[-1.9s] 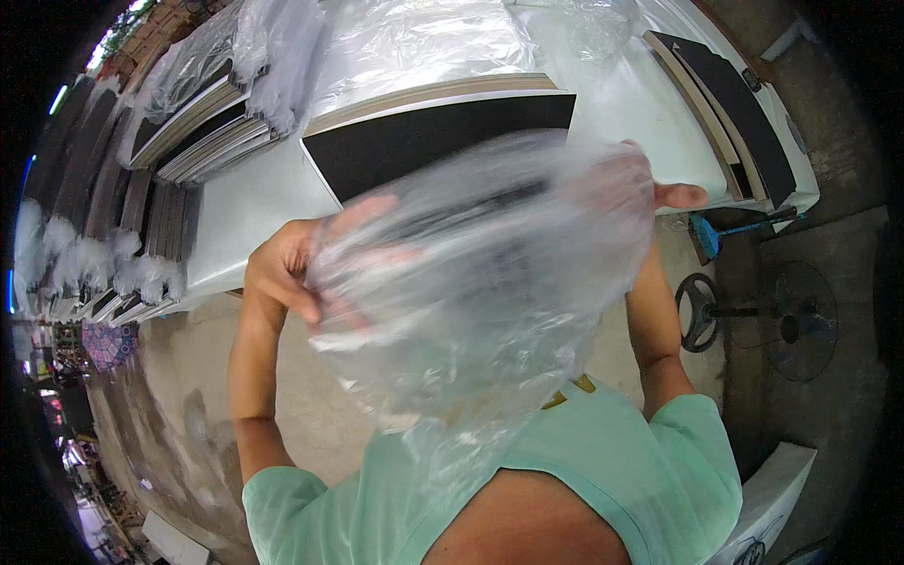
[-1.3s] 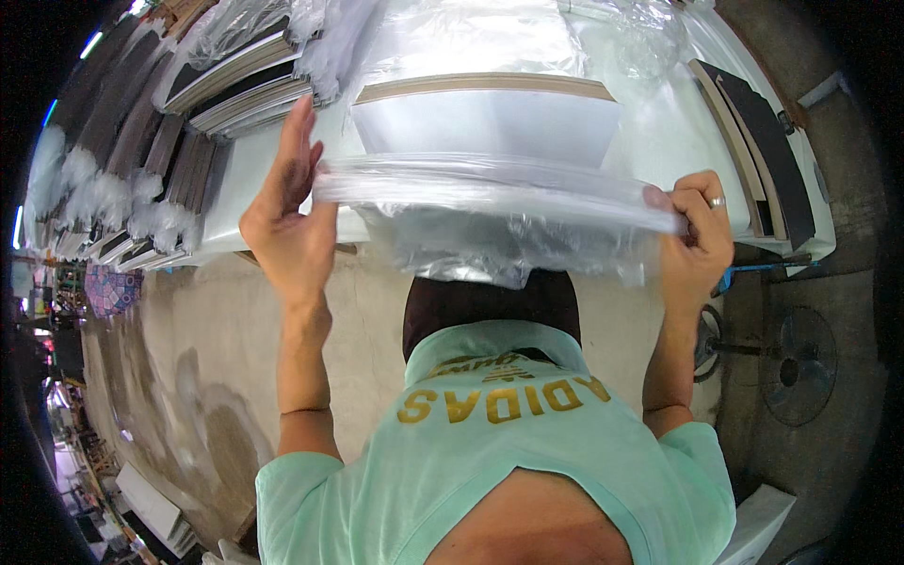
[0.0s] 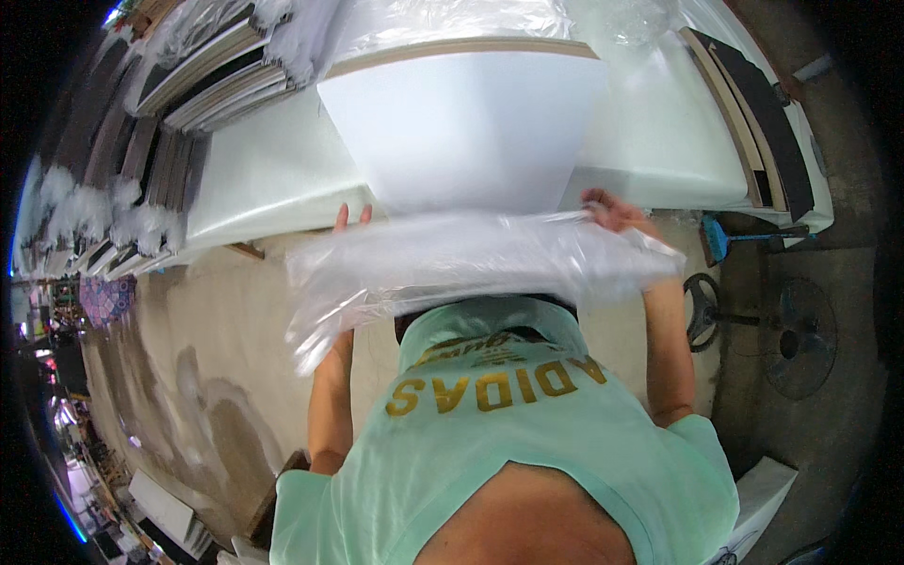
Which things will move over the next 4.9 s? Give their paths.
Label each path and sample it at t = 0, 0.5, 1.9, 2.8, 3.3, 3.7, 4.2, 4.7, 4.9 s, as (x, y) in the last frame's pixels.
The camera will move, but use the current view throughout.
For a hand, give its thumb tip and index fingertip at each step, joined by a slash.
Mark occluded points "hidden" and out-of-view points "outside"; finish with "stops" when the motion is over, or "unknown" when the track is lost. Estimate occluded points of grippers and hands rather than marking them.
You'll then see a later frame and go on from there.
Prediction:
clear plastic bag: (473, 264) (481, 308) (484, 330) stops
black and white board: (473, 264) (482, 307) (483, 330) stops
clear plastic bag: hidden hidden (476, 25) (468, 9) (464, 9) (453, 17) outside (424, 14) outside
left hand: (326, 264)/(341, 230) (393, 278)/(389, 255) (475, 26)/outside outside outside (426, 7)/outside outside/(459, 6) outside outside
right hand: (600, 212)/(581, 199) (558, 255)/(558, 250) outside outside (456, 78)/(433, 33) outside outside outside (478, 4)/(468, 1)

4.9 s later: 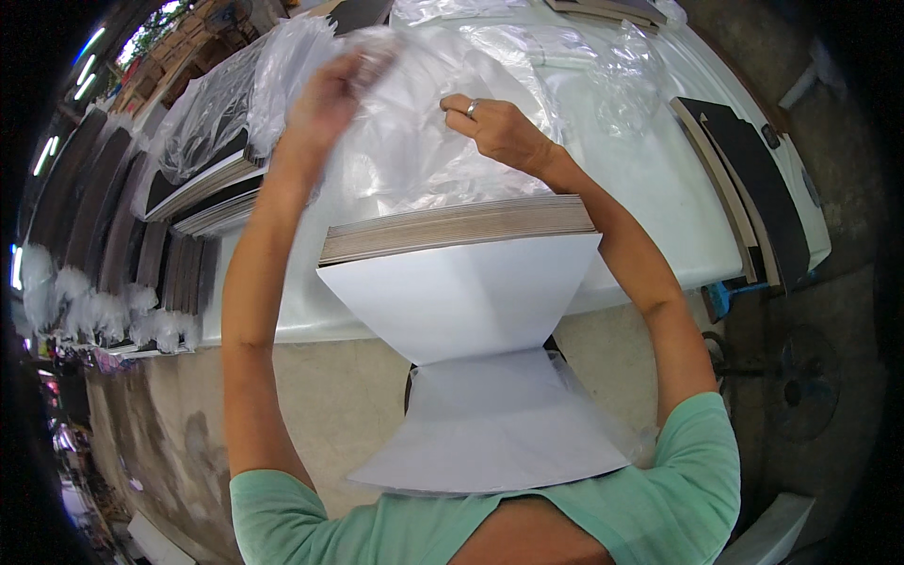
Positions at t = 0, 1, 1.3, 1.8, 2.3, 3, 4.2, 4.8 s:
clear plastic bag: (410, 120) (481, 360) (486, 350) (540, 412) (528, 380) (515, 406) (456, 314) (533, 380)
left hand: (353, 54)/(366, 46) (507, 368)/(542, 293) (517, 373)/(538, 297) (462, 408)/(495, 335) (469, 343)/(468, 267) (489, 369)/(516, 351) (500, 390)/(400, 201) (391, 303)/(453, 289)
right hand: (470, 124)/(460, 122) (535, 413)/(514, 404) (549, 404)/(548, 385) (608, 428)/(581, 392) (590, 357)/(579, 348) (539, 416)/(531, 380) (614, 268)/(538, 241) (600, 339)/(601, 310)

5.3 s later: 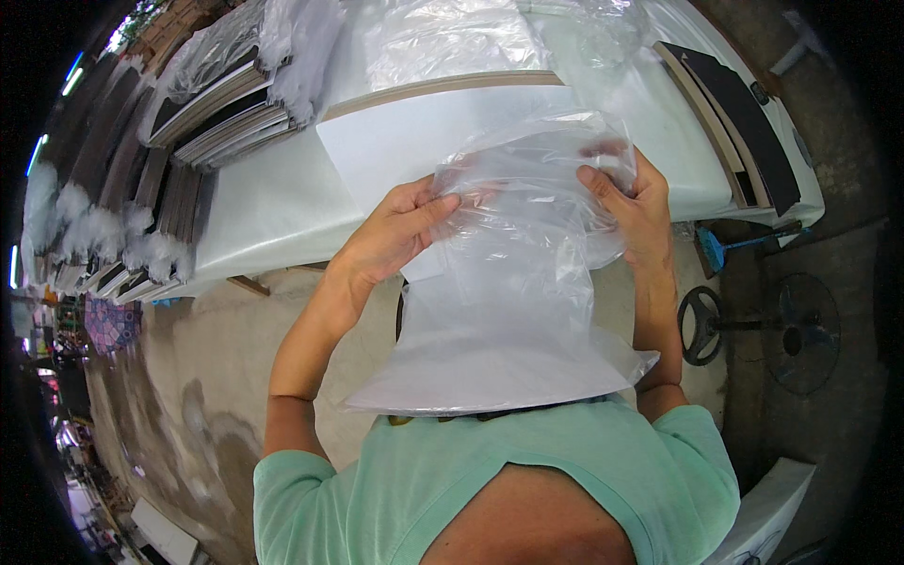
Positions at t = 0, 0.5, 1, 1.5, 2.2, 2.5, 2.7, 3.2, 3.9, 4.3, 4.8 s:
clear plastic bag: (523, 212) (510, 219) (425, 172) (414, 161) (512, 200) (506, 214) (507, 208) (489, 239) (521, 208) (474, 254) (388, 227)
left hand: (453, 185)/(478, 181) (446, 181)/(464, 168) (251, 93)/(244, 66) (570, 218)/(471, 93) (399, 158)/(435, 158) (454, 170)/(477, 169) (458, 171)/(481, 165) (481, 177)/(499, 168) (465, 231)/(459, 230) (472, 230)/(465, 224) (366, 217)/(383, 189)
right hand: (581, 174)/(587, 154) (578, 176)/(585, 159) (574, 227)/(554, 205) (552, 128)/(501, 131) (584, 106)/(567, 136) (583, 114)/(568, 150) (573, 126)/(565, 158) (510, 208)/(510, 183) (567, 127)/(574, 120) (518, 268)/(513, 242) (514, 293)/(495, 285)

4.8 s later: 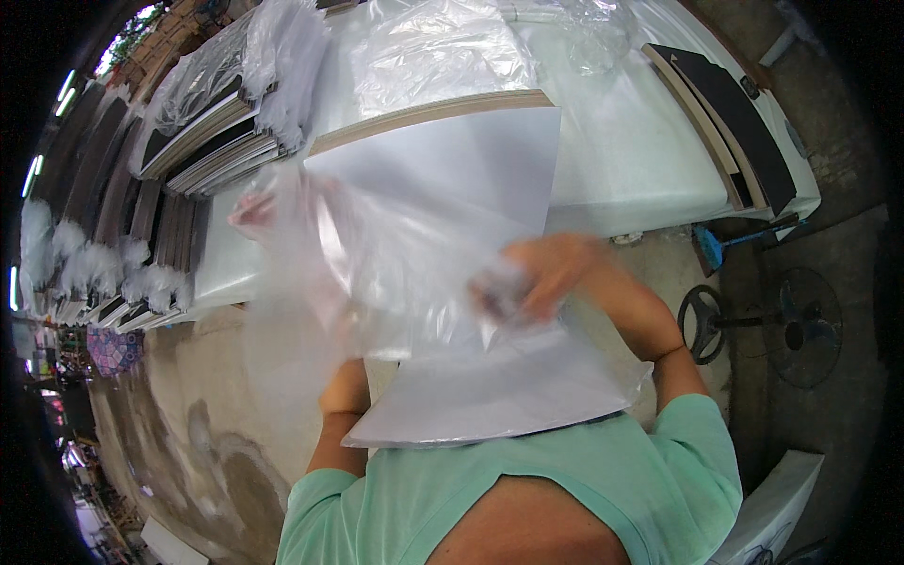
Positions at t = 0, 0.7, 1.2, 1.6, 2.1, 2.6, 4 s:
clear plastic bag: (381, 268) (452, 228) (441, 257) (446, 258) (489, 372) (489, 352) (489, 352)
black and white board: (445, 177) (450, 200) (447, 258) (452, 258) (481, 372) (485, 349) (485, 349)
left hand: (361, 253)/(376, 222) (340, 229)/(341, 180) (315, 241)/(321, 190) (317, 294)/(298, 267) (386, 326)/(381, 299) (264, 248)/(256, 200) (399, 36)/(395, 33)
right hand: (511, 323)/(492, 314) (568, 151)/(556, 94) (568, 209)/(552, 186) (581, 197)/(548, 178) (549, 283)/(544, 273) (545, 103)/(542, 87) outside

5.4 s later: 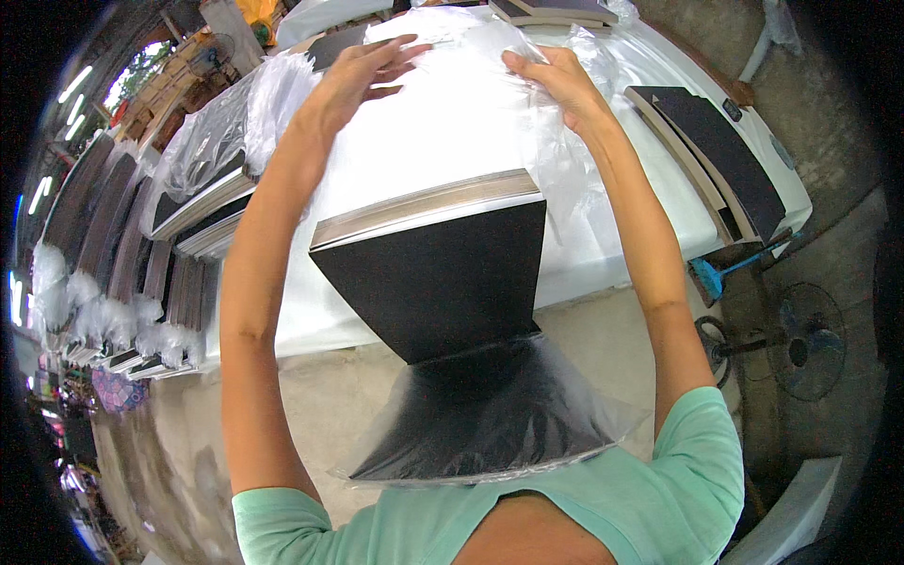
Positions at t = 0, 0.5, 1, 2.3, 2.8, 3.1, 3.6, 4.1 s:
clear plastic bag: (544, 127) (562, 100) (562, 114) (606, 108) (605, 137) (617, 144) (665, 249) (560, 330)
left hand: (404, 42)/(416, 41) (533, 90)/(467, 42) (523, 76)/(481, 91) (571, 96)/(562, 100) (569, 54)/(580, 65) (575, 76)/(588, 92) (629, 234)/(640, 224) (568, 267)/(582, 243)
right hand: (505, 59)/(507, 66) (584, 9)/(569, 11) (545, 53)/(566, 15) (663, 45)/(662, 38) (664, 50)/(649, 43) (699, 68)/(682, 67) (738, 197)/(727, 198) (595, 303)/(606, 274)

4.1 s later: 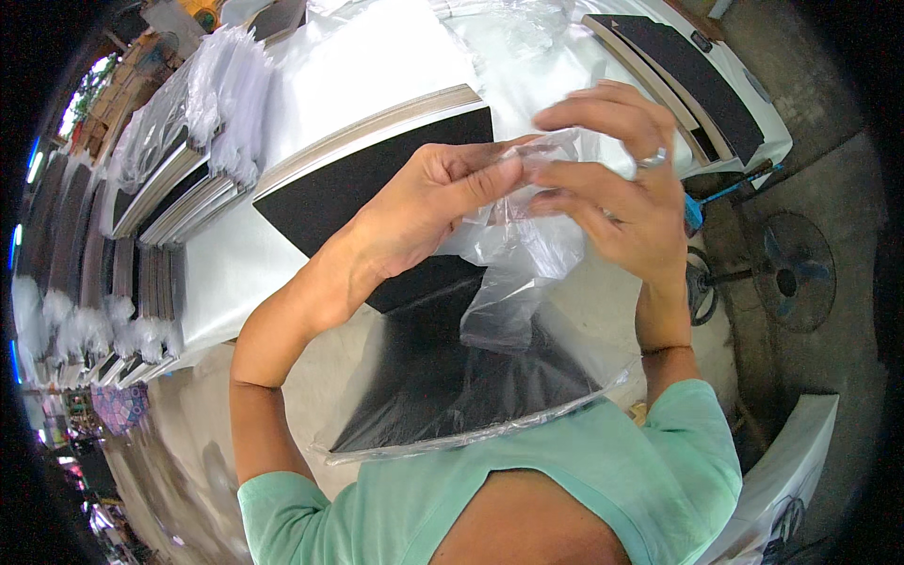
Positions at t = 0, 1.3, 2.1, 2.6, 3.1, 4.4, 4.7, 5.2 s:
clear plastic bag: (516, 240) (413, 282) (295, 334) (340, 284) (382, 302) (405, 297) (455, 337) (464, 366)
black and white board: (353, 205) (353, 205) (353, 205) (353, 205) (353, 205) (424, 295) (458, 338) (461, 362)
left hand: (513, 168)/(532, 148) (425, 200)/(425, 136) (298, 267)/(331, 250) (296, 297)/(304, 266) (314, 303)/(330, 274) (367, 325)/(337, 301) (372, 330)/(372, 323) (290, 327)/(295, 290)
right hand: (551, 205)/(556, 167) (445, 229)/(433, 209) (433, 226)/(419, 231) (462, 280)/(460, 271) (523, 240)/(485, 227) (524, 220)/(505, 211) (522, 280)/(516, 275) (521, 150)/(516, 147)

